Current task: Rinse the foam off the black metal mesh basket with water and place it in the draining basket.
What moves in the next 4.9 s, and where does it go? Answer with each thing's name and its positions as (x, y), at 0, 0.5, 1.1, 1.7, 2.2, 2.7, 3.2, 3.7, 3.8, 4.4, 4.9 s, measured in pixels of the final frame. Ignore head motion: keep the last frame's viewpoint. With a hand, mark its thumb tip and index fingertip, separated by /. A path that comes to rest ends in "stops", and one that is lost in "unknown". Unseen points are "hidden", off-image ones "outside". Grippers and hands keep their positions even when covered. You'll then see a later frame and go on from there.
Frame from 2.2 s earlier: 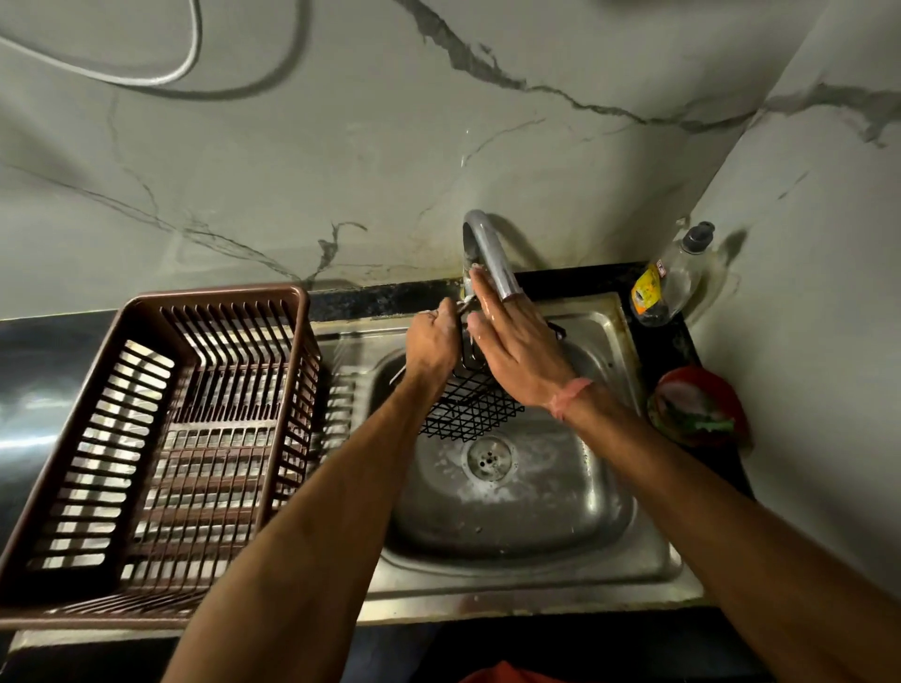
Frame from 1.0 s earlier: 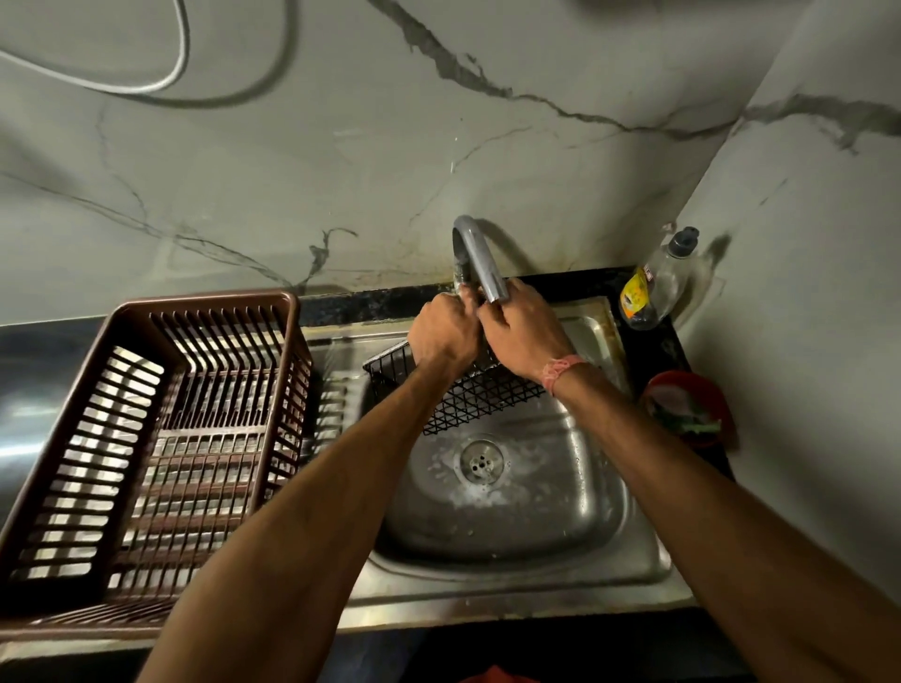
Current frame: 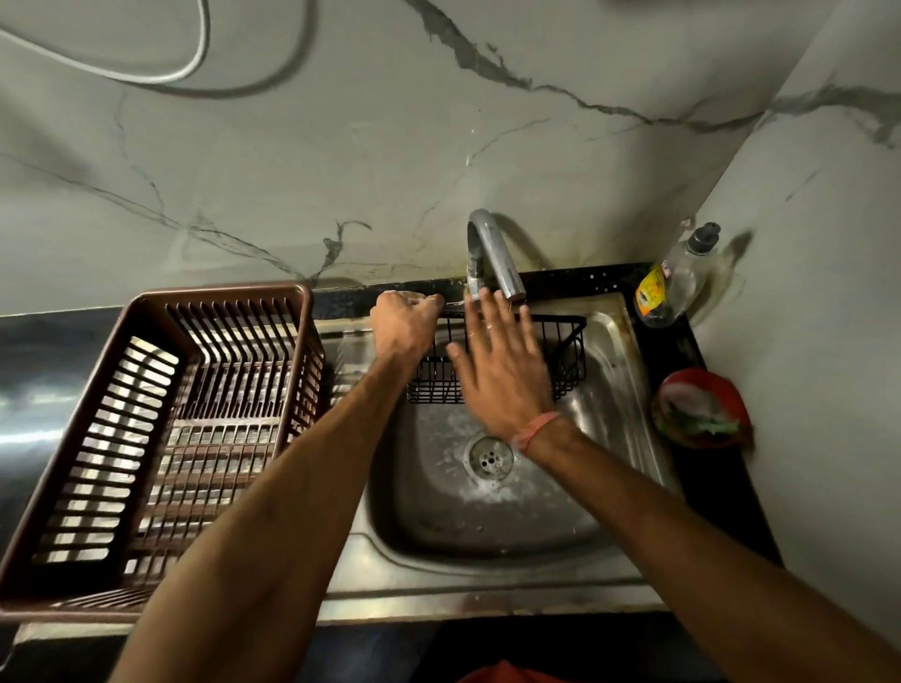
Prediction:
black wire mesh basket: (490, 358) (491, 353) (502, 357) (500, 368) (493, 376) (494, 369) (499, 364) (513, 372) (519, 381) (504, 367) (483, 381)
left hand: (433, 303)/(428, 319) (438, 300)/(437, 317) (469, 276)/(459, 326) (479, 284)/(468, 318) (459, 288)/(475, 318) (476, 301)/(467, 343) (512, 289)/(485, 326) (500, 286)/(497, 302) (511, 286)/(508, 304) (503, 283)/(485, 310) (470, 285)/(459, 327)
right hand: (456, 346)/(476, 301) (470, 332)/(496, 293) (529, 286)/(526, 309) (497, 283)/(508, 313) (522, 290)/(525, 324) (527, 288)/(530, 302) (522, 287)/(545, 331) (522, 298)/(509, 323) (522, 293)/(511, 328) (530, 286)/(528, 307) (520, 321)/(526, 291)

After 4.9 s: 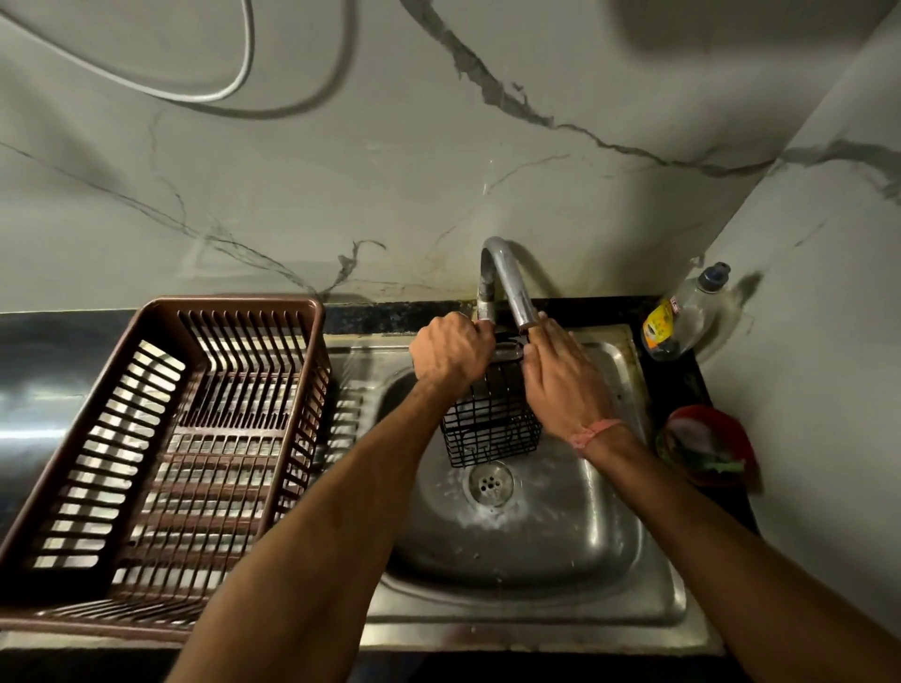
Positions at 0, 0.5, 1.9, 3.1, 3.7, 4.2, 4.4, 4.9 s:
black wire mesh basket: (490, 406) (519, 407) (506, 418) (476, 393) (503, 396) (532, 380) (530, 380) (528, 390)
left hand: (481, 310)/(468, 350) (513, 310)/(504, 347) (491, 308)/(505, 345) (470, 312)/(468, 356) (498, 325)/(484, 366) (469, 325)/(466, 330) (459, 336)/(463, 334) (460, 335)/(469, 337)
right hand: (530, 349)/(537, 319) (536, 317)/(550, 350) (506, 330)/(508, 332) (508, 361)/(527, 328) (516, 342)/(527, 365) (495, 344)/(513, 329) (469, 398)/(489, 349) (481, 396)/(497, 346)

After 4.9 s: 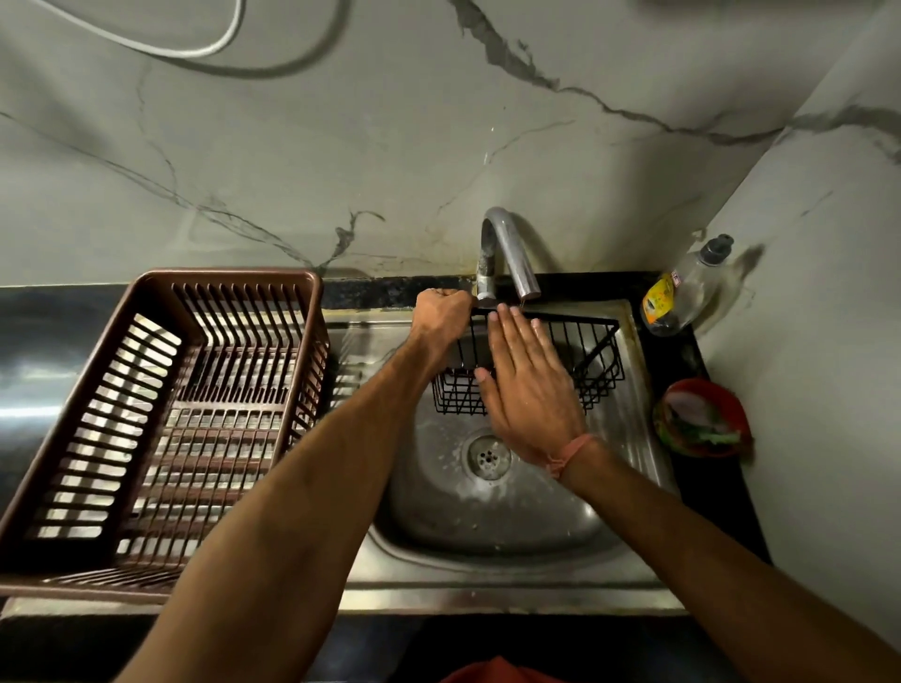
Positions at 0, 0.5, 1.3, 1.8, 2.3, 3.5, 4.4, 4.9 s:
black wire mesh basket: (528, 362) (534, 377) (532, 374) (536, 366) (534, 359) (509, 360) (539, 361) (523, 386)
left hand: (460, 307)/(470, 309) (496, 283)/(489, 314) (498, 320)/(493, 325) (465, 329)/(482, 350) (465, 313)/(482, 332) (448, 309)/(462, 329) (466, 310)/(484, 332) (502, 310)/(493, 347)
right hand: (482, 368)/(498, 317) (516, 292)/(534, 327) (515, 296)/(519, 311) (472, 385)/(491, 330) (469, 371)/(481, 319) (547, 326)/(578, 290) (467, 361)/(480, 311) (511, 302)/(513, 338)

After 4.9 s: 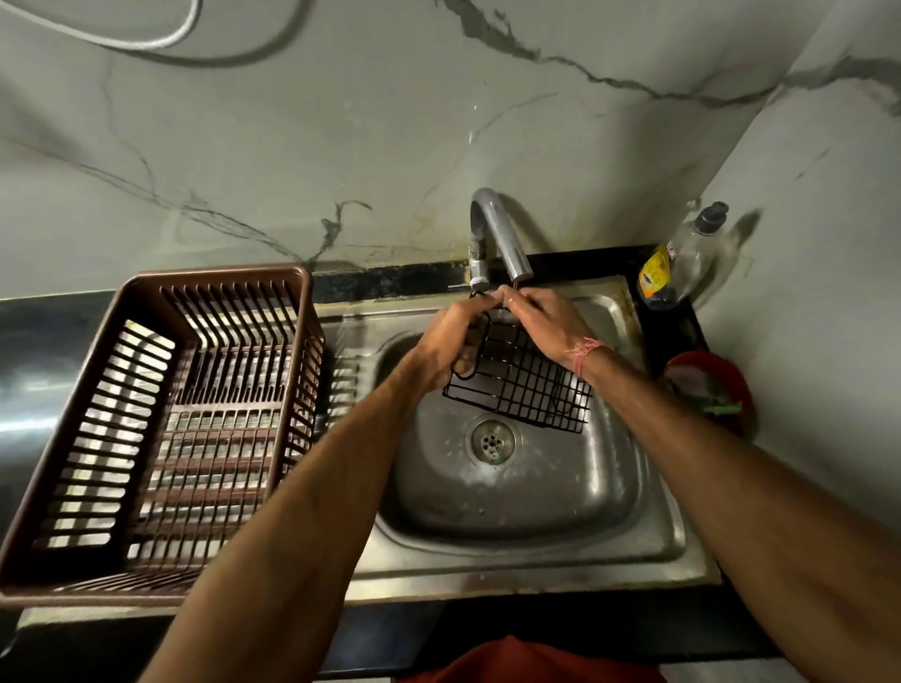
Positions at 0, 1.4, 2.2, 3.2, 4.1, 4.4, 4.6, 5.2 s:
black wire mesh basket: (521, 370) (495, 396) (497, 361) (515, 349) (500, 372) (508, 377) (506, 364) (487, 377)
left hand: (495, 294)/(488, 332) (484, 284)/(489, 328) (464, 287)/(455, 329) (486, 266)/(479, 289) (501, 292)/(488, 325) (505, 284)/(506, 308) (492, 259)/(497, 314) (505, 281)/(494, 323)
right hand: (504, 285)/(508, 322) (497, 278)/(490, 298) (532, 263)/(531, 286) (538, 284)/(550, 325) (509, 285)/(509, 308) (515, 286)/(527, 301) (527, 261)/(525, 303) (509, 281)/(530, 308)

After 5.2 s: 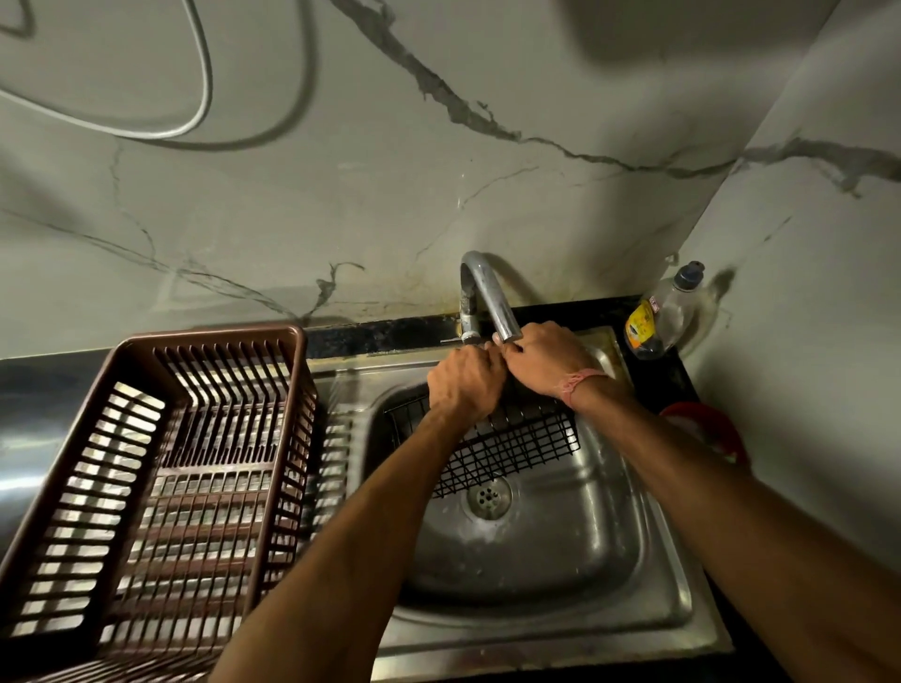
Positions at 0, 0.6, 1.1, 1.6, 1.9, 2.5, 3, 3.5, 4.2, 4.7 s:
black wire mesh basket: (481, 434) (504, 413) (513, 420) (503, 425) (499, 441) (482, 423) (501, 407) (518, 411) (511, 418) (491, 425)
left hand: (496, 338)/(487, 379) (457, 341)/(459, 361) (472, 326)/(468, 368) (501, 342)/(491, 368) (516, 341)/(513, 374) (503, 346)/(491, 375) (456, 336)/(449, 358) (501, 311)/(495, 355) (504, 340)/(502, 359) (484, 333)/(482, 374)
right hand: (500, 338)/(521, 364) (531, 343)/(545, 390) (529, 330)/(523, 359) (508, 335)/(517, 369) (521, 320)/(517, 377) (500, 330)/(517, 358) (528, 333)/(549, 375) (523, 323)/(521, 354) (515, 335)/(530, 371) (510, 320)/(514, 361)

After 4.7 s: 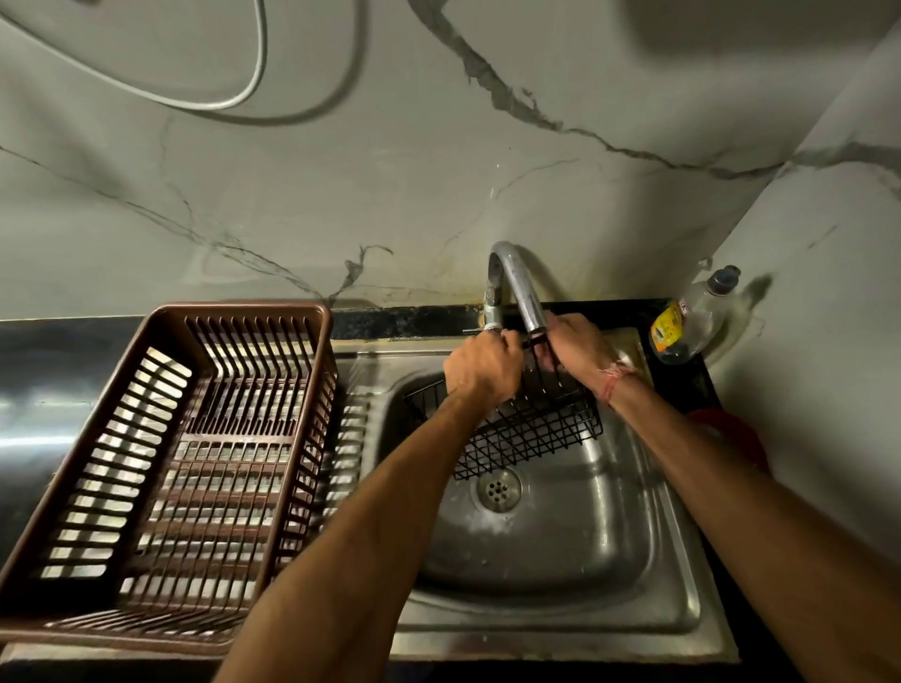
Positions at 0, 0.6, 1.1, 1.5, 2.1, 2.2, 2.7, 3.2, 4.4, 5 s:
black wire mesh basket: (510, 415) (525, 398) (551, 419) (544, 414) (551, 400) (531, 393) (552, 411) (532, 440) (545, 407) (550, 414)
left hand: (509, 323)/(504, 365) (478, 328)/(468, 360) (553, 303)/(541, 339) (518, 324)/(506, 347) (463, 360)/(477, 371) (443, 368)/(456, 375) (464, 364)/(480, 373) (527, 335)/(511, 361) (507, 324)/(489, 355) (496, 320)/(504, 355)
right hand: (536, 313)/(537, 353) (571, 319)/(585, 356) (573, 344)/(569, 366) (583, 326)/(559, 349) (485, 395)/(493, 341) (523, 382)/(544, 333) (459, 377)/(466, 327) (534, 321)/(540, 361) (604, 339)/(603, 350) (542, 354)/(560, 402)

